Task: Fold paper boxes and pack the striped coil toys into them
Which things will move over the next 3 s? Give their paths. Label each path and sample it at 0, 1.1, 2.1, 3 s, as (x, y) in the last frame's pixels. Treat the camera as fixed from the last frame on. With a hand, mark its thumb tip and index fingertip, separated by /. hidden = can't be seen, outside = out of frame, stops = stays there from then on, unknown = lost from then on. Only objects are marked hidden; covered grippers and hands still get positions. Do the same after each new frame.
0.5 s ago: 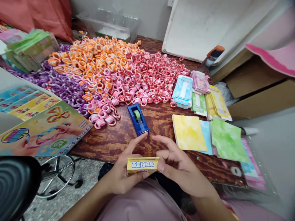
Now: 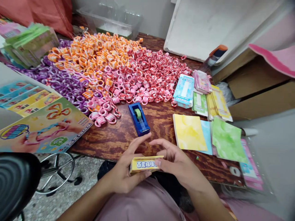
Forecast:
yellow toy box: (147, 164) (121, 160) (133, 158) hidden
piece of clear tape: hidden hidden (148, 132) (160, 175)
left hand: (150, 174)/(155, 166) (119, 143)/(129, 131) (135, 144)/(140, 136) unknown
right hand: (152, 161)/(149, 147) (146, 129)/(146, 127) (144, 132)/(146, 142) (162, 179)/(153, 188)

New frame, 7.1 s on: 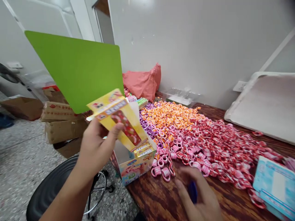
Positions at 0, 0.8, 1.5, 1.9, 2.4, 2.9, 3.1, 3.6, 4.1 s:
yellow toy box: (120, 122) (176, 130) (147, 136) (144, 142) (146, 141) (147, 146) (147, 148) (148, 153) (144, 151)
printed display carton with white lid: (135, 157) (135, 157) (132, 147) (127, 144) (131, 151) (132, 155) (132, 157) (132, 154) (133, 149)
right hand: (170, 171)/(174, 159) (172, 137)/(171, 139) (148, 141)/(144, 141) (152, 146)/(146, 142) (147, 159)/(151, 142) (144, 165)/(155, 145) (144, 165)/(155, 145) (143, 167)/(152, 145) (143, 162)/(151, 146)

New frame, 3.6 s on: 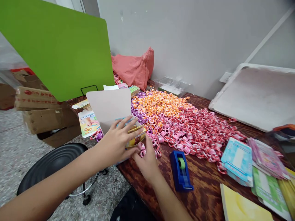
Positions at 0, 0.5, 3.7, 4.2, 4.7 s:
printed display carton with white lid: (120, 138) (120, 135) (142, 151) (150, 141) (150, 141)
left hand: (137, 147)/(143, 131) (132, 142)/(140, 131) (124, 160)/(113, 149) (132, 157)/(112, 142) (121, 144)/(123, 143)

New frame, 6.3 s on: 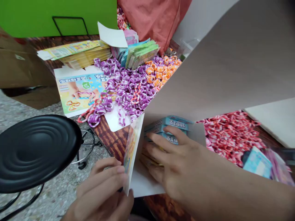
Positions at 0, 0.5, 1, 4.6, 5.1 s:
yellow toy box: (150, 162) (167, 169) (167, 169) hidden hidden
printed display carton with white lid: (159, 153) (160, 155) (129, 129) hidden hidden

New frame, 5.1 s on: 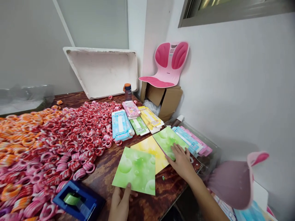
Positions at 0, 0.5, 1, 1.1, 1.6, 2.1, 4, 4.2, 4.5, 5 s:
green paper sheets: (136, 171) (133, 172) (136, 178) (135, 179) (136, 179) (131, 178) outside outside outside outside
left hand: (132, 182)/(131, 183) (127, 180)/(129, 174) (126, 182)/(125, 174) (125, 182)/(124, 173) (128, 183)/(126, 173) (126, 187)/(125, 177) unknown
right hand: (167, 153)/(169, 147) (141, 208)/(138, 193) (169, 155)/(171, 150) (171, 155)/(171, 151) (171, 157)/(169, 155) (142, 208)/(140, 194) outside outside outside outside

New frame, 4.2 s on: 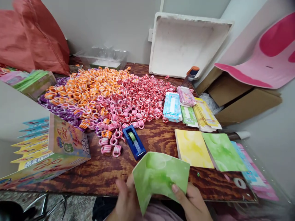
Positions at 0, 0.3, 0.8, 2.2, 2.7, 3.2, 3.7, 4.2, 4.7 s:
blue tape dispenser: (134, 142) (134, 142) (134, 142) (134, 142) (134, 142) (132, 138) (128, 133) stops
green paper sheets: (160, 178) (160, 187) (155, 165) (160, 165) (162, 174) (161, 170) (154, 166) (154, 163) (155, 167)
left hand: (122, 175)/(149, 169) (151, 167)/(156, 171) (141, 160)/(144, 157) (153, 176)/(147, 169) (154, 187)/(151, 178) (134, 155)/(129, 158) (128, 154)/(124, 160) (144, 170)/(148, 173) (147, 187)/(149, 178)
right hand: (170, 186)/(163, 177) (163, 188)/(153, 183) (163, 184)/(163, 179) (164, 173)/(164, 170) (172, 187)/(172, 188) (169, 182)/(167, 186) (161, 175)/(163, 178) (158, 168)/(161, 173) (161, 183)/(158, 173)

